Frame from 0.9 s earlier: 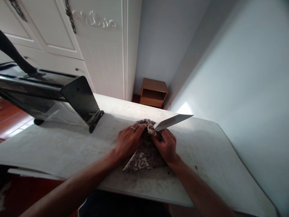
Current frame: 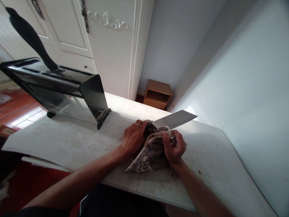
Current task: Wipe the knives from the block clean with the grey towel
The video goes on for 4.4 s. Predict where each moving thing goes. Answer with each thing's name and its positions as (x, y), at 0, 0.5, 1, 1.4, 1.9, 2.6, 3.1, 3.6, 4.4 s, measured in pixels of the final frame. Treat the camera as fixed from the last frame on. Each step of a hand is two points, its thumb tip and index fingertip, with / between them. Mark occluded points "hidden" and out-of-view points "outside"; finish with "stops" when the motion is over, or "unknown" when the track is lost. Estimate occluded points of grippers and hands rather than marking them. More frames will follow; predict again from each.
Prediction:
steel cleaver with black handle: (166, 122) (161, 121) (157, 119) (155, 115) (159, 115) (157, 118) (153, 120) (152, 118) (152, 118)
grey patterned towel: (150, 153) (150, 153) (149, 152) (150, 151) (149, 152) (151, 151) (155, 149) (157, 146) (154, 152)
left hand: (143, 130)/(148, 121) (141, 127)/(144, 120) (140, 125)/(141, 119) (140, 125)/(138, 119) (141, 123)/(139, 117) (137, 123)/(137, 117) (133, 124)/(135, 117) (132, 123)/(133, 117) (131, 122)/(133, 116)
right hand: (163, 134)/(166, 137) (163, 135)/(163, 135) (164, 133)/(166, 135) (169, 129)/(171, 131) (160, 131)/(166, 130) (171, 126)/(175, 126) (181, 123)/(182, 125) (185, 122)/(182, 127) (167, 129)/(165, 125)

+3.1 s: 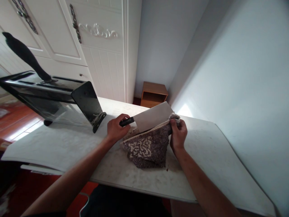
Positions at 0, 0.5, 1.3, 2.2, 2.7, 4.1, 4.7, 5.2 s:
steel cleaver with black handle: (146, 119) (146, 117) (145, 117) (146, 107) (135, 104) (160, 115) (166, 113) (168, 107)
grey patterned towel: (150, 146) (152, 144) (149, 149) (144, 150) (144, 152) (146, 156) (150, 153) (148, 155)
left hand: (128, 125)/(129, 119) (127, 124)/(127, 118) (125, 123)/(127, 117) (136, 122)/(133, 118) (138, 120)/(140, 121) (147, 131)/(146, 128) (146, 135)/(148, 127) (145, 137)/(148, 129)
right hand: (172, 119)/(173, 122) (176, 118)/(175, 124) (159, 126)/(158, 123) (151, 131)/(152, 123) (154, 125)/(153, 124) (154, 123)/(154, 121) (161, 121)/(158, 118) (151, 126)/(153, 119)

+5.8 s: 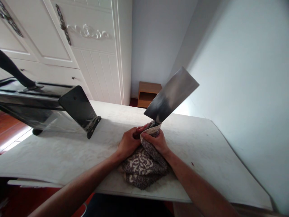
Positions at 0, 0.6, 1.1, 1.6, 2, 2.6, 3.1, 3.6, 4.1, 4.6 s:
steel cleaver with black handle: (164, 105) (164, 105) (166, 108) (165, 108) (169, 110) (165, 112) (167, 115) (166, 112) (160, 116) (150, 121)
grey patterned towel: (145, 160) (145, 161) (146, 162) (148, 164) (148, 164) (144, 166) (141, 169) (142, 166) (142, 163) (142, 161)
left hand: (146, 137)/(145, 130) (147, 138)/(145, 136) (148, 140)/(147, 135) (149, 142)/(146, 140) (149, 145)/(148, 140) (147, 142)/(146, 135) (142, 142)/(147, 133) (143, 139)/(145, 137) (139, 136)/(144, 132) (132, 137)/(128, 137)
right hand: (143, 134)/(143, 129) (146, 130)/(146, 128) (153, 125)/(152, 127) (157, 123)/(157, 132) (160, 122)/(158, 130) (149, 134)/(147, 133) (144, 137)/(142, 134) (158, 122)/(150, 124) (165, 119)/(159, 124) (165, 119)/(160, 125)

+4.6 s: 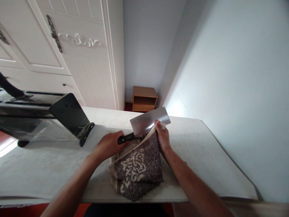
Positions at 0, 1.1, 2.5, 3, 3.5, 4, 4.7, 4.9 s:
steel cleaver with black handle: (144, 125) (136, 127) (131, 123) (121, 126) (128, 125) (129, 122) (29, 75) hidden
grey patterned towel: (137, 165) (143, 158) hidden hidden (138, 166) (137, 167) (139, 159) (137, 152)
left hand: (127, 141)/(122, 141) (112, 136)/(113, 135) (113, 123)/(112, 120) (96, 128)/(104, 122) (123, 123)/(109, 136) (111, 94)/(105, 108) unknown

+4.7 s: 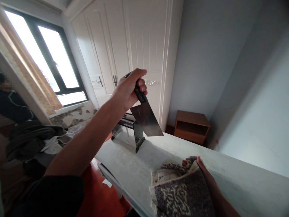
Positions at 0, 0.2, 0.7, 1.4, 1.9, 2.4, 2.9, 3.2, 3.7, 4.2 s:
steel cleaver with black handle: (144, 111) (125, 97) (111, 95) (118, 99) (123, 106) (127, 117) (128, 123) (129, 125) (128, 124) (127, 123)
grey patterned towel: (182, 192) (180, 182) (178, 175) (177, 175) (178, 176) (178, 177) (179, 179) stops
left hand: (147, 71)/(139, 77) (130, 50)/(121, 56) (129, 62)/(117, 61) (133, 69)/(123, 69) (137, 84)/(129, 84) (136, 98)/(130, 98) (136, 106)/(130, 107) (137, 107)/(130, 109) (138, 104)/(135, 108) (133, 105)/(132, 106)
right hand: (194, 155)/(187, 160) (191, 155)/(186, 159) (192, 156)/(186, 159) (192, 154)/(186, 160) (192, 155)/(184, 157) stops

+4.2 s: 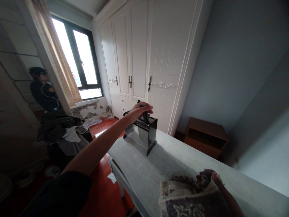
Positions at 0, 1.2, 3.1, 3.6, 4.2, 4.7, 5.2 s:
grey patterned towel: (194, 197) (193, 193) hidden (195, 216) (202, 215) (206, 215) (204, 213)
honing steel with black handle: (139, 115) (139, 115) (131, 101) (160, 135) (210, 157) (209, 163) (216, 175)
left hand: (153, 107)/(151, 107) (142, 113)/(139, 103) (140, 84)/(138, 79) (157, 116)/(154, 119) (196, 149)/(193, 154) (195, 150)/(193, 159) (203, 164)/(203, 169)

